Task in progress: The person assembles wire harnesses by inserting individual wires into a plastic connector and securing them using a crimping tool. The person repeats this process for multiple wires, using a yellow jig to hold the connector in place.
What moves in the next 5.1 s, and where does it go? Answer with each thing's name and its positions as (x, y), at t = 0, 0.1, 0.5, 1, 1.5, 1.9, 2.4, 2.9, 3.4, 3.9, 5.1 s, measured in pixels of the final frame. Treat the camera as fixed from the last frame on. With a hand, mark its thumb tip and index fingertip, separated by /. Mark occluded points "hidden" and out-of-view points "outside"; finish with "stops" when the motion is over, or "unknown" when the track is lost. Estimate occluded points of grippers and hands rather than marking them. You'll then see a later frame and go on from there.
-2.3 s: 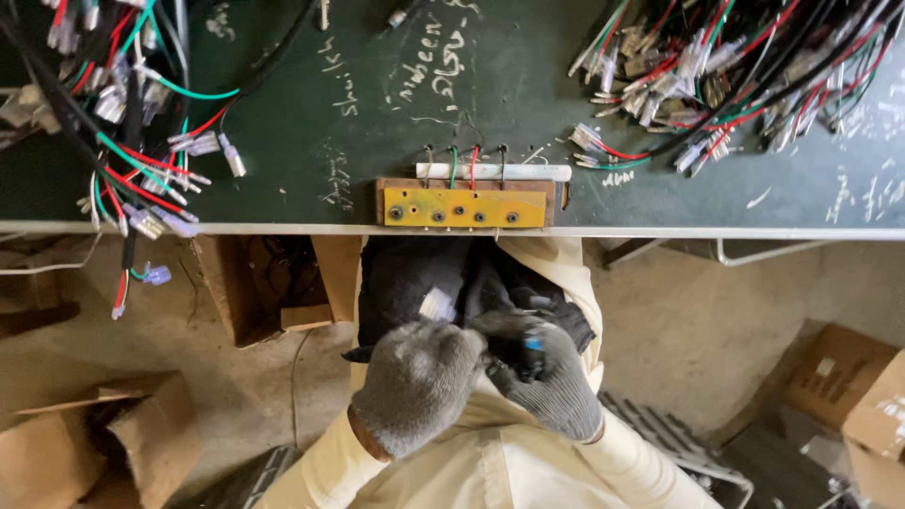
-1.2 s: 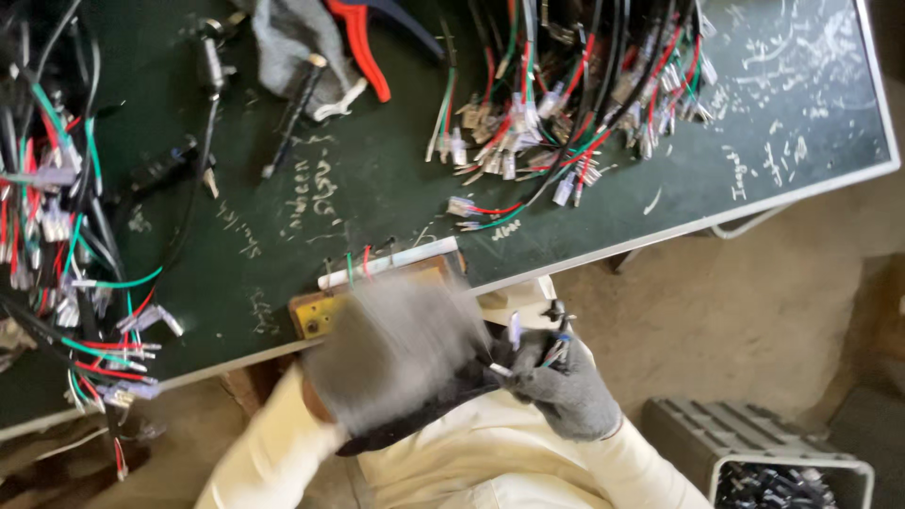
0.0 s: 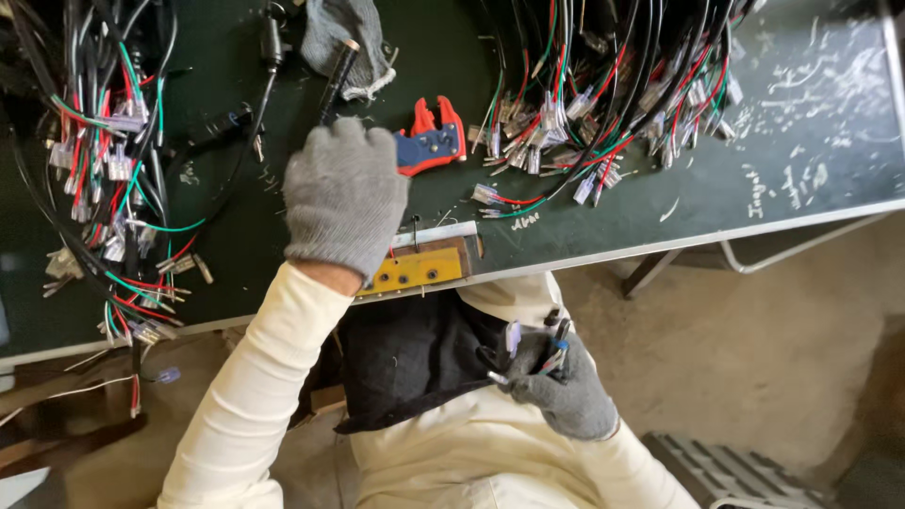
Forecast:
red and blue wire stripper: (417, 147) (414, 147) (351, 157) (325, 330) (421, 377) (428, 418) (426, 446) (426, 455) (406, 389) (406, 377) (427, 421)
black key switch with wire harness: (537, 351) (538, 359) (539, 358) (485, 343) (497, 345) (510, 368) (530, 414) (528, 428) (480, 376) (476, 364) (492, 378)
left hand: (408, 181)/(370, 160) (406, 190)/(369, 157) (365, 187)/(331, 171) (368, 392)/(382, 352) (407, 393)/(396, 362) (394, 402)/(381, 395) (395, 406)/(401, 382) (396, 403)/(405, 385) (438, 412)/(431, 376) (425, 416)/(428, 377) (396, 381)/(402, 362)
right hand: (520, 385)/(519, 366) (522, 396)/(520, 368) (526, 393)/(523, 375) (448, 371)/(468, 371) (451, 368)/(464, 330) (471, 376)/(469, 348) (470, 397)/(474, 362) (478, 415)/(486, 379) (438, 407)/(450, 377) (436, 384)/(443, 375) (457, 412)/(456, 395)

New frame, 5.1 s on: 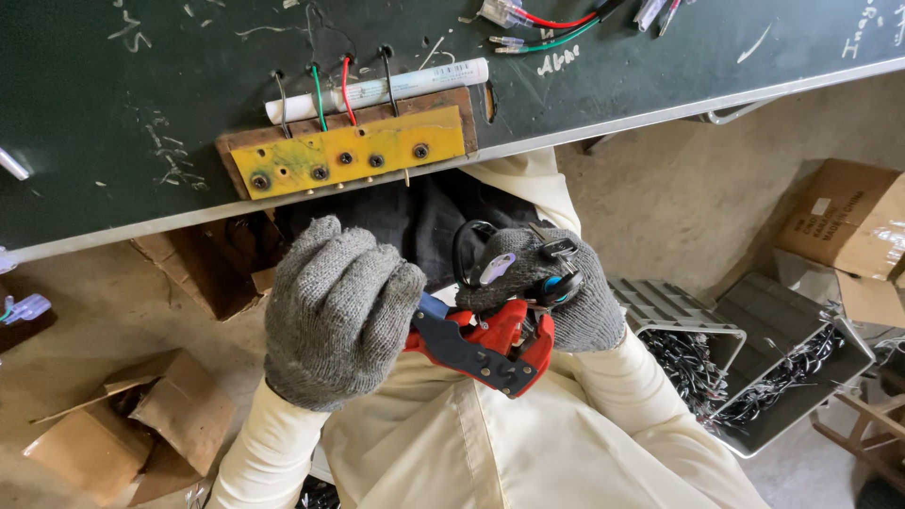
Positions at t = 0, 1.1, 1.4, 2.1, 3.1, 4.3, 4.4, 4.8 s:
red and blue wire stripper: (470, 348) (392, 348) (359, 329) (317, 306) (473, 354) (443, 319) (426, 294) (390, 271)
black key switch with wire harness: (526, 276) (487, 263) (477, 267) (466, 256) (510, 270) (498, 253) (487, 255) (467, 254)
left hand: (403, 290)/(415, 270) (424, 309)/(397, 273) (419, 310)/(405, 269) (411, 291)/(398, 259) (405, 286)/(411, 267) (447, 317)/(411, 280) (449, 318)/(416, 287) (401, 301)/(399, 275)
right hand: (483, 318)/(481, 299) (446, 294)/(449, 279) (455, 298)/(456, 284) (451, 302)/(449, 217) (496, 307)/(498, 244) (473, 290)/(477, 225) (461, 297)/(466, 221) (444, 295)/(443, 229)

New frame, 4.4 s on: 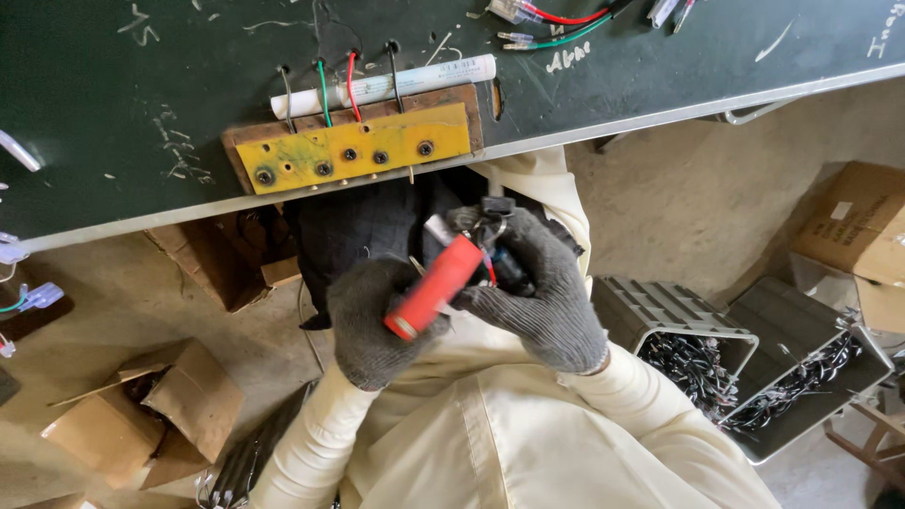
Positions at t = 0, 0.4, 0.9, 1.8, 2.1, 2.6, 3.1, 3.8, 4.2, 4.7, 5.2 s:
red and blue wire stripper: (428, 293) (394, 268) (387, 263) (387, 260) (385, 266) (371, 330) (150, 378) (255, 341) (463, 366) (596, 164) outside
black key switch with wire harness: (492, 254) (472, 253) (470, 253) (470, 250) (471, 251) (463, 244) (178, 305) hidden hidden hidden hidden
left hand: (451, 317)/(419, 286) (404, 299)/(403, 273) (386, 291)/(397, 262) (380, 285)/(385, 267) (373, 291)/(386, 271) (407, 362)/(391, 305) (182, 347)/(175, 339) (280, 331)/(259, 325) (458, 398)/(422, 346) (392, 338)/(375, 317) (375, 213)/(373, 221)
right hand: (462, 297)/(470, 221) (445, 295)/(446, 228) (445, 293)/(444, 231) (441, 291)/(443, 240) (442, 295)/(440, 240) (421, 324)/(415, 246) (306, 379)/(271, 313) (336, 375)/(313, 327) (450, 400)/(445, 315) (562, 189)/(576, 155) outside

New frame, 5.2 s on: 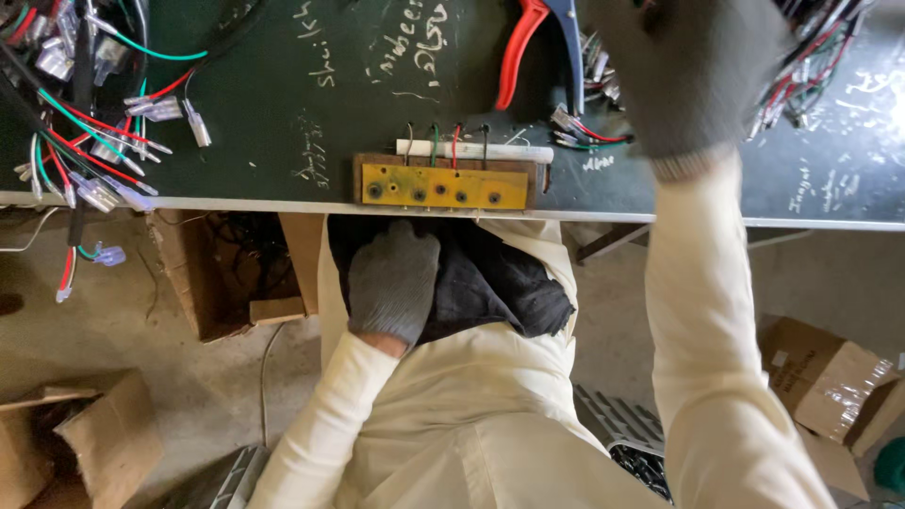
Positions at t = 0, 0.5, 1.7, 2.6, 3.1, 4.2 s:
black key switch with wire harness: (233, 34) (233, 34) (233, 34) (540, 277) (473, 308) (501, 281)
left hand: (422, 252)/(417, 259) (438, 202)/(435, 185) (219, 101)/(202, 89) (483, 309)/(492, 276) (414, 238)/(403, 221) (453, 281)/(435, 278)
right hand: (625, 7)/outside (627, 218)/(624, 201) (480, 327)/(480, 309) (708, 218)/(605, 174) (503, 339)/(484, 339) (509, 282)/(507, 278)

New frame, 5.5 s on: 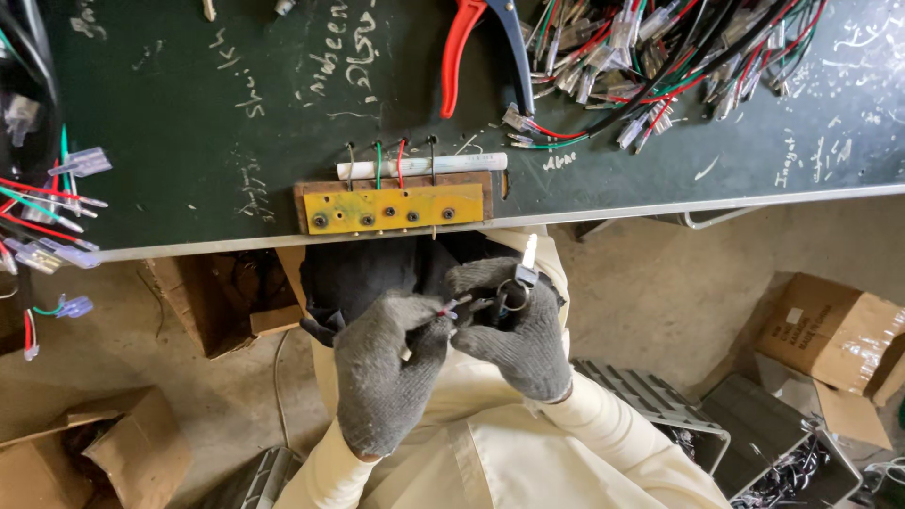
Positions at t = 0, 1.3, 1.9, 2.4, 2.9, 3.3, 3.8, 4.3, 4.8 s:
black key switch with wire harness: (484, 303) (483, 312) (483, 308) (484, 306) (480, 308) (458, 305) (457, 300) (452, 281) (446, 272)
left hand: (441, 323)/(434, 311) (437, 323)/(430, 320) (440, 325)/(431, 316) (429, 319)/(422, 312) (432, 319)/(423, 311) (408, 298)/(401, 284) (403, 317)/(398, 310) (411, 307)/(407, 297) (411, 299)/(407, 294)
right hand: (454, 338)/(464, 281) (452, 325)/(455, 308) (454, 318)/(460, 304) (461, 319)/(465, 303) (448, 320)/(452, 305) (465, 295)/(440, 271) (465, 316)/(440, 280) (442, 261)/(427, 261) (441, 251)/(428, 260)

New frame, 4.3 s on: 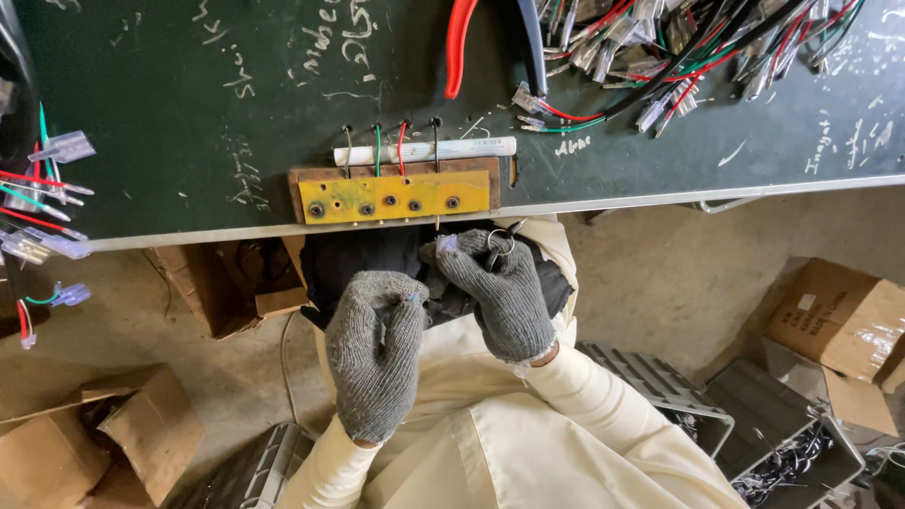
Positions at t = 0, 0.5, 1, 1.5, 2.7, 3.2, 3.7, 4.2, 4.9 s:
black key switch with wire harness: (455, 276) (451, 268) (454, 256) (454, 251) (449, 247) (449, 250) (454, 249) (457, 253) (437, 301)
left hand: (413, 301)/(409, 290) (413, 292)/(409, 287) (391, 257)/(381, 269) (379, 244)/(369, 255) (354, 230)/(344, 250) (405, 256)/(388, 261) (411, 237)/(391, 261) (412, 277)/(400, 281) (457, 367)/(421, 379)
right hand: (445, 252)/(430, 251) (445, 241)/(432, 250) (439, 238)/(441, 232) (437, 237)/(442, 234) (434, 239)/(440, 244) (433, 240)/(443, 245) (431, 238)/(435, 245) (447, 255)/(448, 243) (422, 360)/(422, 338)

